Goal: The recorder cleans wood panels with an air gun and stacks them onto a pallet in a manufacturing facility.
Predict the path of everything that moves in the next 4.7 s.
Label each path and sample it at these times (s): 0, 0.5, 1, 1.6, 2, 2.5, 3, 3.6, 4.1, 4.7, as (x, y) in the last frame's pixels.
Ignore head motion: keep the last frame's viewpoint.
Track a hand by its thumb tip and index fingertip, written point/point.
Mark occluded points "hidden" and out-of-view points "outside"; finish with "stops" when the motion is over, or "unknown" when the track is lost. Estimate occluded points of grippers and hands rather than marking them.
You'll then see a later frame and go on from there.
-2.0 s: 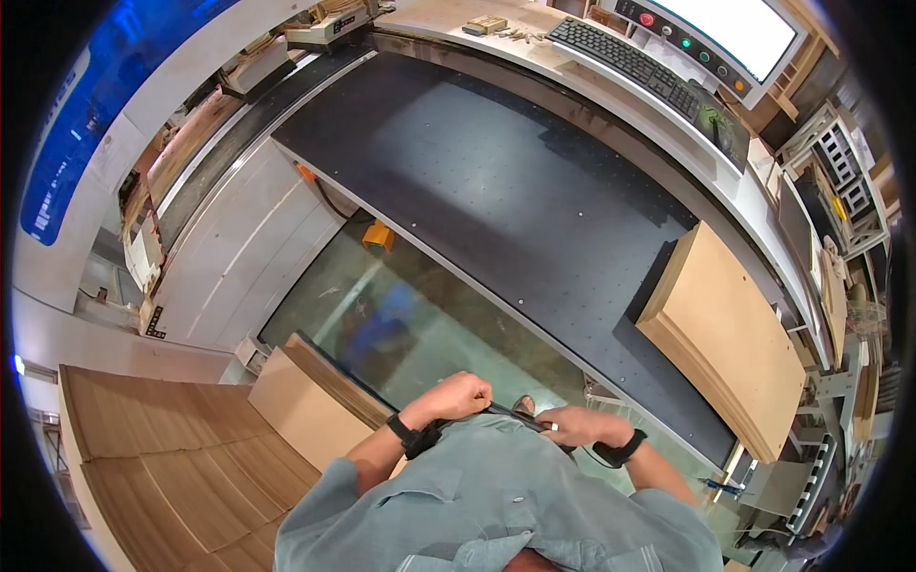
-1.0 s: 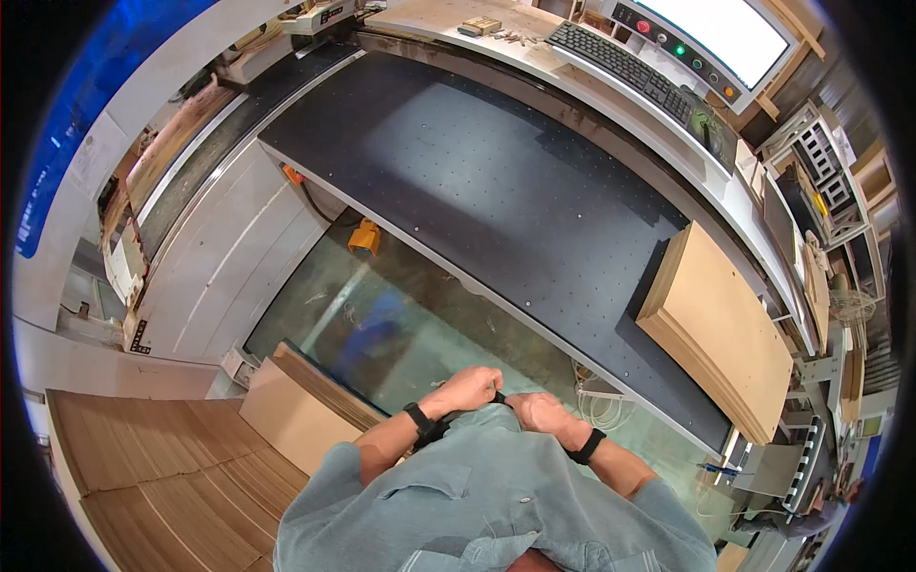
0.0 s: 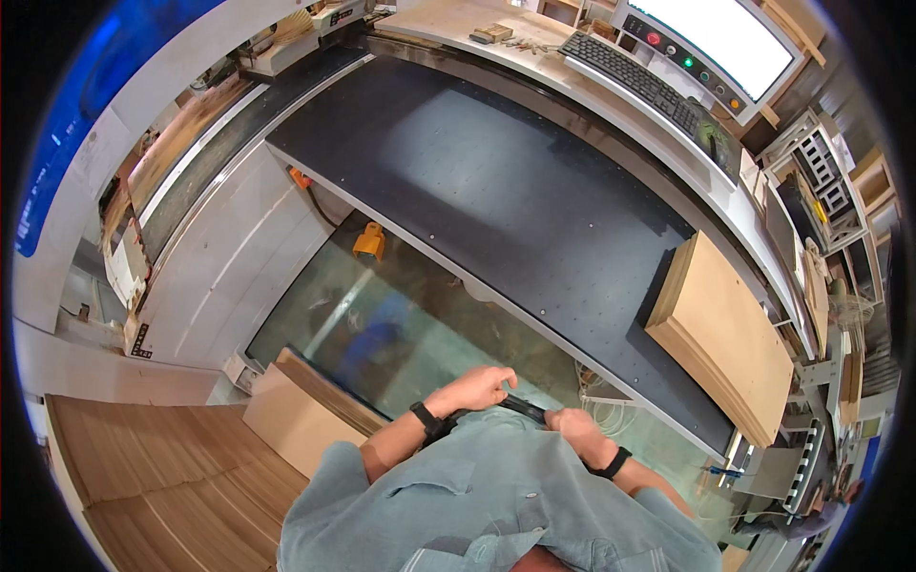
left hand: (502, 395)/(510, 386) (502, 386)/(507, 373) (473, 335)/(468, 328) (434, 239)/(423, 256) (430, 239)/(416, 255) (428, 240)/(414, 255) (427, 239)/(412, 254) (427, 239)/(411, 254) (430, 237)/(413, 253) (424, 240)/(408, 254)
right hand: (543, 429)/(552, 425) (525, 424)/(523, 415) (574, 395)/(573, 389) (633, 367)/(632, 362) (564, 411)/(561, 402) (555, 402)/(554, 406) (540, 427)/(539, 426) (537, 433)/(526, 430) (528, 428)/(520, 429) (524, 433)/(515, 431)

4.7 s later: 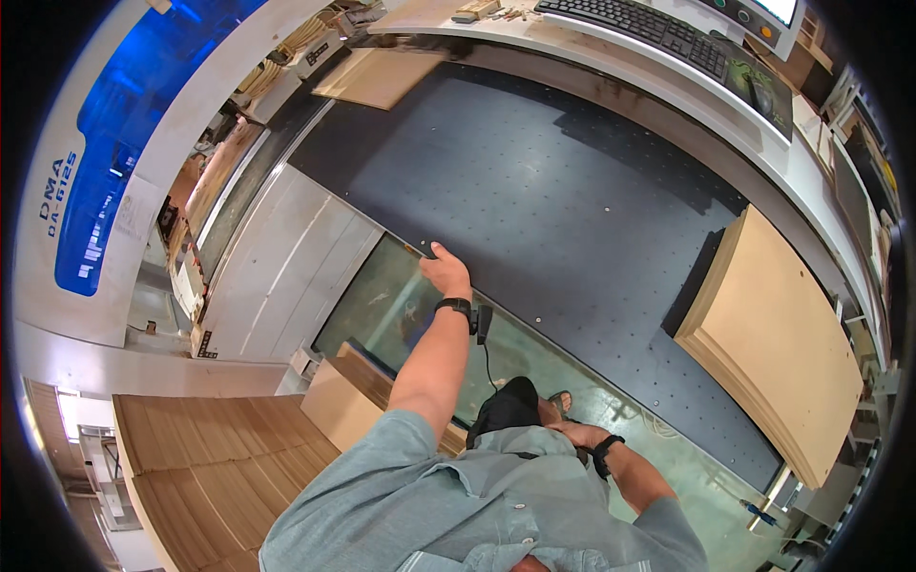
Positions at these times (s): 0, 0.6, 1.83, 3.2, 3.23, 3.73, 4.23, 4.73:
drilled wood panel: (378, 77) (378, 77) (457, 143) (746, 326) (752, 327) (774, 333) stops
plain wood panel: (343, 406) (343, 406) (343, 406) (343, 406) (343, 406) (343, 406) (343, 406) (390, 430)
left hand: (433, 242)/(425, 257) (436, 241)/(429, 256) (406, 258)/(420, 269) (610, 280)/(621, 278) (623, 289)/(634, 288) (740, 435)/(729, 448) (470, 389)/(474, 392) (443, 490)/(444, 502)
right hand: (546, 441)/(539, 437) (569, 404)/(561, 398) (465, 261)/(473, 256) (814, 385)/(806, 376) (818, 393)/(812, 384) (848, 467)/(857, 455) (607, 447)/(593, 431) (458, 401)/(455, 397)

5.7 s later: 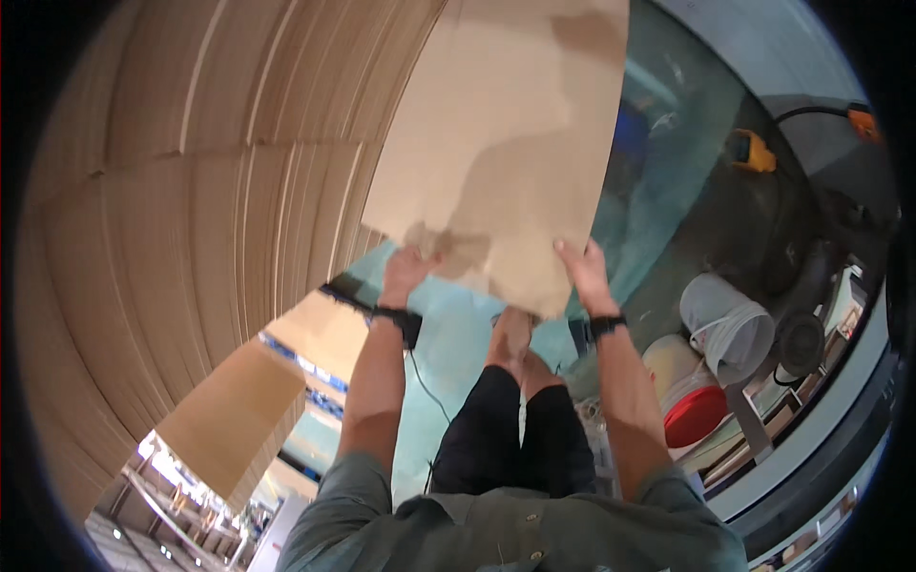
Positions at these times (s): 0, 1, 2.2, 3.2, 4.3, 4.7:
left hand: (440, 259)/(416, 259) (863, 226)/(848, 200) unknown
right hand: (556, 241)/(558, 233) (862, 447)/(859, 423) unknown

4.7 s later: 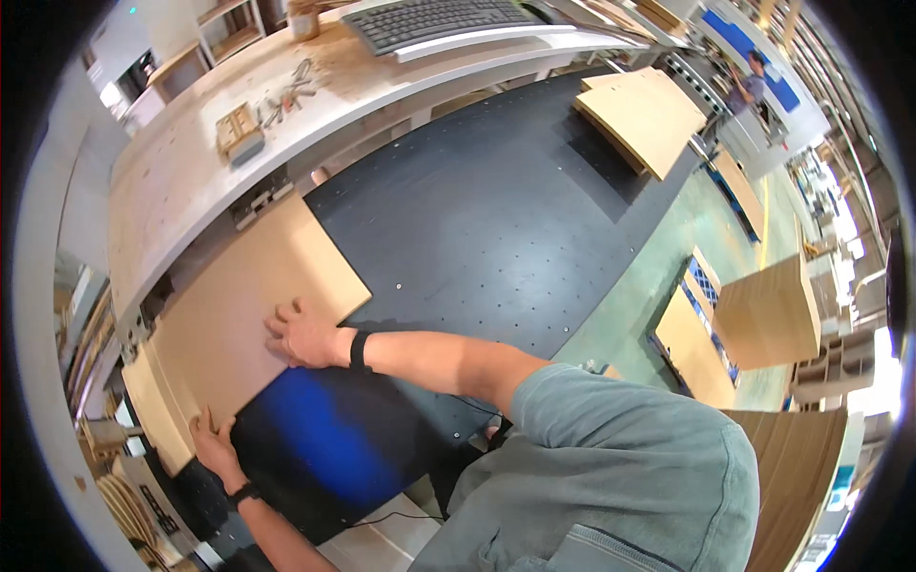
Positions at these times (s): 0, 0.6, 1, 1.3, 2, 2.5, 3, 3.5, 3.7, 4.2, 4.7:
drilled wood panel: (644, 117) (644, 117) (644, 117) (644, 117) (633, 119) (608, 125) (627, 126) stops
plain wood panel: (236, 322) (282, 267) stops
blue air gun: hidden (710, 164) (710, 164) (710, 164) (710, 164) (710, 164) (706, 165) (732, 119) (729, 109) (692, 72) (658, 68)
left hand: (227, 423)/(202, 405) (318, 359)/(293, 344) (570, 205)/(551, 185) (599, 157)/(573, 156) (605, 127)/(590, 123) (595, 125)/(575, 117) (676, 145)/(671, 117) (676, 144)/(673, 118) (678, 143)/(672, 120) (621, 139)/(602, 128) (624, 140)/(601, 132)
right hand: (295, 361)/(275, 342) (517, 389)/(500, 380) (636, 344)/(629, 335) (680, 318)/(673, 312) (709, 194)/(703, 191) (720, 165)/(717, 161) (703, 175)/(697, 167) (728, 128)/(730, 125) (726, 119)/(729, 114) (690, 78)/(691, 77) (657, 75)/(656, 67)

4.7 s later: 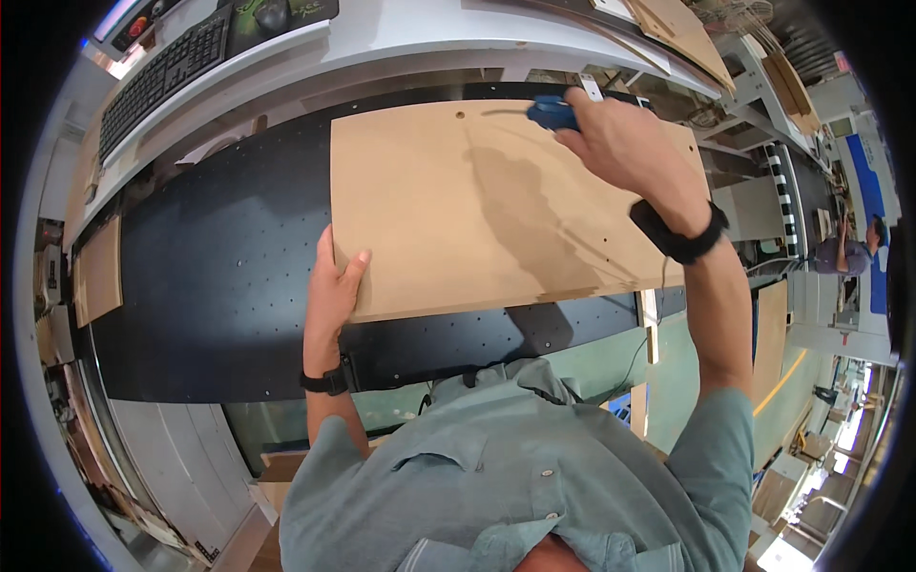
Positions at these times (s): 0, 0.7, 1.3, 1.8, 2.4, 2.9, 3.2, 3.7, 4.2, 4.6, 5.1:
drilled wood panel: (508, 212) (508, 212) (508, 212) (508, 212) (508, 212) (534, 213) (537, 224) (527, 231) (478, 250) hidden hidden
blue air gun: (552, 113) (720, 146) (774, 311) (676, 354) (662, 344) stops
stack of drilled wood panels: (508, 222) (508, 222) (508, 222) (508, 222) (508, 222) (534, 220) (536, 227) (528, 233) (478, 253) (393, 265) (345, 300)
left hand: (363, 251)/(339, 223) (329, 183)/(339, 180) (341, 185)/(341, 177) (347, 182)/(347, 175) (347, 185)/(347, 179) (332, 185)/(346, 188) (323, 149)/(341, 169) (318, 147)/(342, 162) (218, 192)/(244, 189) (119, 271)/(136, 255) (111, 355)/(119, 332)
right hand: (569, 131)/(587, 110) (722, 164)/(733, 156) (755, 323)/(764, 322) (669, 365)/(670, 348) (537, 315)/(543, 262) (686, 179)/(682, 188) (692, 183)/(671, 191) (702, 178)/(675, 186) (734, 222)/(703, 220) (641, 352)/(647, 286) (557, 355)/(588, 298)

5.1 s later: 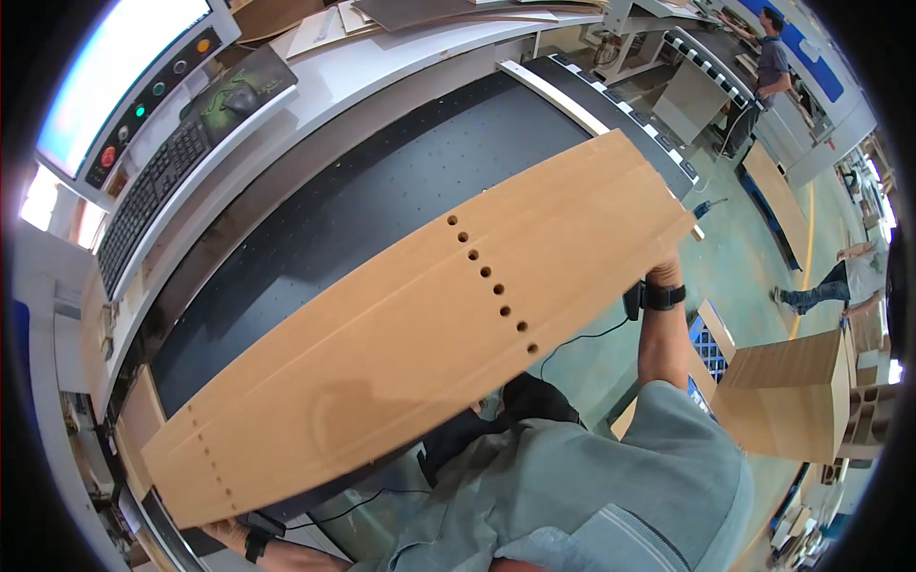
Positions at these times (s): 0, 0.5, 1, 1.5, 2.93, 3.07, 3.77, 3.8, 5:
stack of drilled wood panels: (408, 336) (384, 328) (399, 298) (416, 293) (354, 327) (386, 316) (432, 268) (438, 262) (460, 253)
left hand: (180, 500)/(182, 477) (170, 517)/(170, 461) (175, 493)/(178, 468) (166, 509)/(169, 457) (162, 500)/(171, 442) (168, 504)/(177, 456) unknown
right hand: (623, 257)/(613, 203) (644, 232)/(603, 178) (654, 223)/(596, 181) (673, 193)/(603, 153) (704, 161)/(649, 146) (662, 189)/(647, 171) (657, 216)/(596, 133) (657, 214)/(600, 137) (657, 222)/(612, 174)

